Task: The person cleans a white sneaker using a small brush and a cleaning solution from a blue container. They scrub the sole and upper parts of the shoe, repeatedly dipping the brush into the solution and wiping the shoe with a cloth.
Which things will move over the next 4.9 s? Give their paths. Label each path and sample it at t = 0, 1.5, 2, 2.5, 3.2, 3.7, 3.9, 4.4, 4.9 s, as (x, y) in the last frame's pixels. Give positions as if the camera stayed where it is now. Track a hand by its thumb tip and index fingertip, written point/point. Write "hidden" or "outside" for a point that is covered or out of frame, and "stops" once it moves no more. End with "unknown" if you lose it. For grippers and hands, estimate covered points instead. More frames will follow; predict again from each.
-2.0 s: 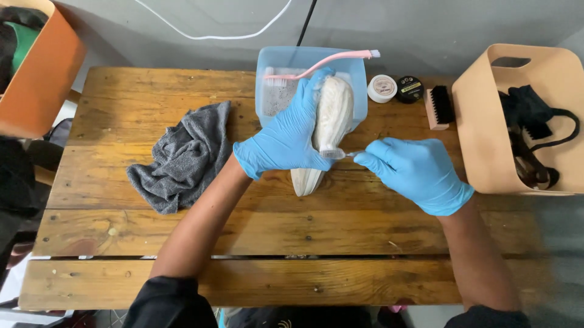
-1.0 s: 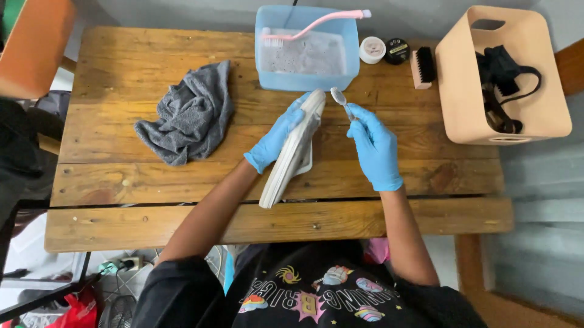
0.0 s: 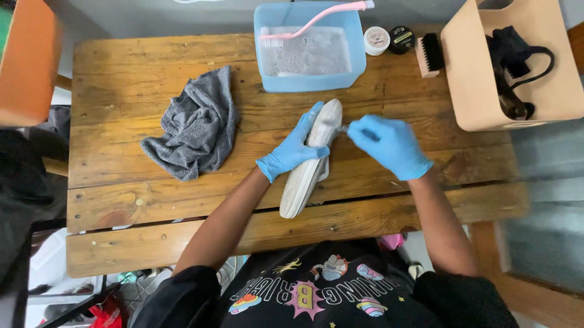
white sneaker: (311, 160) (307, 162) (326, 143) stops
small clear toothbrush: (345, 129) (333, 42) (373, 65) (354, 109) (363, 99) (364, 102) (367, 94) (362, 96) (363, 99)
left hand: (331, 152)/(323, 103) (324, 148)/(313, 102) (344, 120)/(333, 80) (344, 121)/(331, 77) (344, 132)/(331, 82) stops
right hand: (355, 130)/(358, 131) (349, 44)/(347, 46) (380, 70)/(382, 67) (366, 111)/(364, 107) (376, 102)/(374, 100) (377, 100)/(374, 101) (378, 97)/(377, 95) (375, 95)/(372, 96) (377, 96)/(372, 99)

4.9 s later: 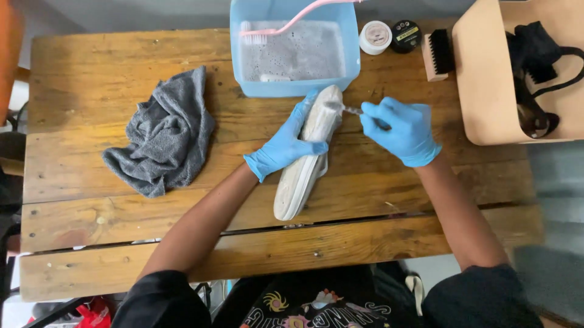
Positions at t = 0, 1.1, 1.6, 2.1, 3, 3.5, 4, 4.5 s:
small clear toothbrush: (353, 111) (351, 109) (349, 102) (347, 109) (346, 108) (348, 88) (334, 91) (331, 85)
gray cloth: (164, 134) (164, 134) (164, 134) (164, 134) (164, 134) (164, 134) (164, 134) (157, 144)
left hand: (331, 146)/(318, 87) (329, 143)/(318, 86) (323, 139)/(317, 87) (323, 138)/(317, 84) (324, 140)/(318, 82) (332, 147)/(328, 94) (252, 110)/(222, 82) (192, 108)/(184, 120)
right hand: (370, 109)/(364, 111) (363, 104)/(363, 111) (361, 107)/(361, 105) (358, 111)/(356, 109) (355, 113)/(354, 110) (357, 104)/(349, 86) (335, 106)/(334, 90) (332, 103)/(333, 88)

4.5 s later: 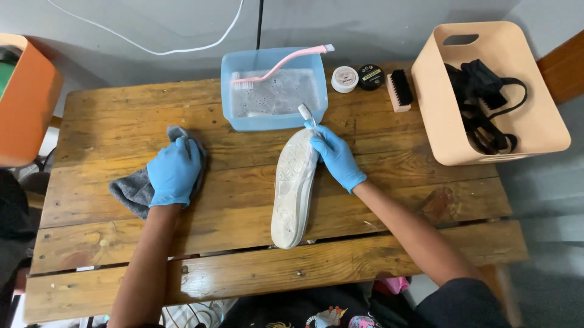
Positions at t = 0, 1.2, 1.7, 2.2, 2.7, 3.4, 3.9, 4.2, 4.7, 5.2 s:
white sneaker: (294, 188) (295, 189) (297, 190) (296, 191) (286, 191) (273, 187) (281, 182) (281, 183) (279, 184) (274, 154)
small clear toothbrush: (311, 122) (313, 125) (313, 125) (312, 126) (296, 122) (301, 81) (319, 108) (309, 134) (301, 146) (348, 94)
gray cloth: (159, 175) (175, 172) stops
right hand: (312, 136)/(313, 124) (312, 138)/(314, 126) (313, 138)/(316, 125) (312, 140)/(314, 127) (302, 138)/(302, 128) (318, 77)/(324, 91) (337, 115)/(335, 112) (320, 131)/(318, 132) (315, 145)/(312, 143) (363, 112)/(360, 110)

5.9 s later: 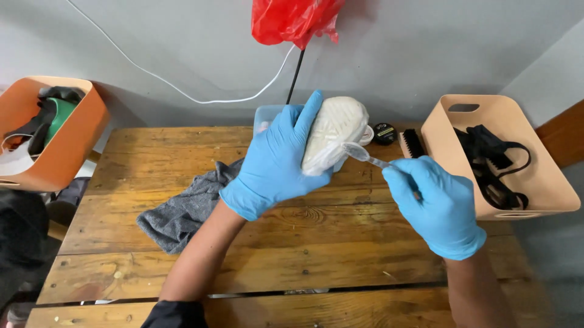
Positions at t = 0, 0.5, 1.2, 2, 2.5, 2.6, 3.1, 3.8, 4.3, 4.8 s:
white sneaker: (328, 150) (314, 173) (313, 175) (315, 167) (321, 165) (321, 157) (320, 158) (322, 157) (318, 174) (322, 159)
small clear toothbrush: (374, 161) (366, 157) (363, 163) (367, 154) (376, 149) (339, 178) (355, 166) (344, 173) (355, 162) (374, 142)
left hand: (333, 164)/(316, 95) (335, 167)/(336, 113) (329, 182)/(328, 108) (326, 184)/(327, 110) (318, 173)/(344, 108) (330, 156)/(343, 103) (320, 171)/(316, 104) (324, 163)/(341, 104) (334, 184)/(334, 123) (328, 164)/(345, 106)
right hand: (393, 165)/(397, 175) (382, 160)/(385, 168) (376, 165)/(382, 170) (379, 160)/(385, 164) (399, 153)/(395, 165) (354, 178)/(357, 183) (366, 172)/(371, 174) (355, 176)/(364, 179) (364, 171)/(368, 168) (386, 151)/(391, 167)

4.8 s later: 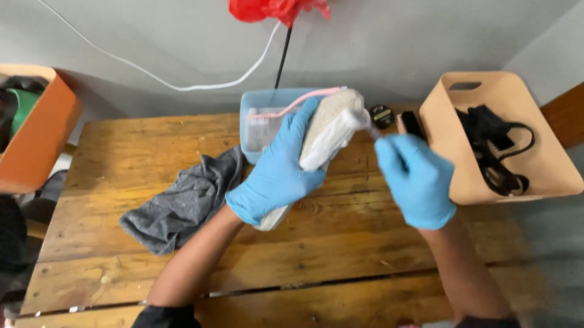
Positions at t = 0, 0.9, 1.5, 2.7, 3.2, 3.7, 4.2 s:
white sneaker: (316, 155) (321, 144) (323, 149) (305, 178) (310, 195) (306, 193) (296, 177)
small clear toothbrush: (372, 130) (352, 152) (361, 152) (357, 154) (373, 152) (351, 174) (351, 161)
left hand: (323, 159)/(341, 93) (322, 156)/(302, 91) (319, 159)/(320, 95) (317, 196)/(313, 132) (325, 181)/(344, 153) (332, 128)/(335, 169) (315, 106)/(313, 145)
right hand: (386, 140)/(391, 158) (365, 158)/(372, 160) (369, 161)/(374, 161) (377, 158)/(374, 162) (390, 160)/(390, 159) (370, 175)/(365, 181) (369, 156)/(369, 163)

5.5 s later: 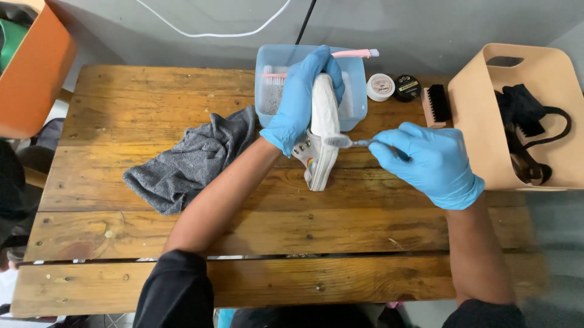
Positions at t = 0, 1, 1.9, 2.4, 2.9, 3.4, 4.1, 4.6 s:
white sneaker: (320, 135) (322, 133) (312, 129) (322, 126) (334, 130) (340, 136) (327, 124) (323, 121)
small clear toothbrush: (357, 143) (354, 154) hidden hidden (377, 119) (379, 124) (360, 141) (355, 142)
left hand: (326, 47)/(331, 90) (327, 46)/(332, 86) (307, 37)/(323, 81) (356, 48)/(342, 66) (355, 19)/(383, 62) (377, 32)/(372, 100) (352, 14)/(351, 78) (343, 9)/(350, 71)
right hand: (378, 133)/(380, 145) (370, 140)/(384, 153) (337, 87)/(338, 94) (385, 89)/(394, 106) (402, 123)/(395, 114) (405, 119)/(407, 117) (381, 130)/(387, 138) (375, 128)/(379, 137)

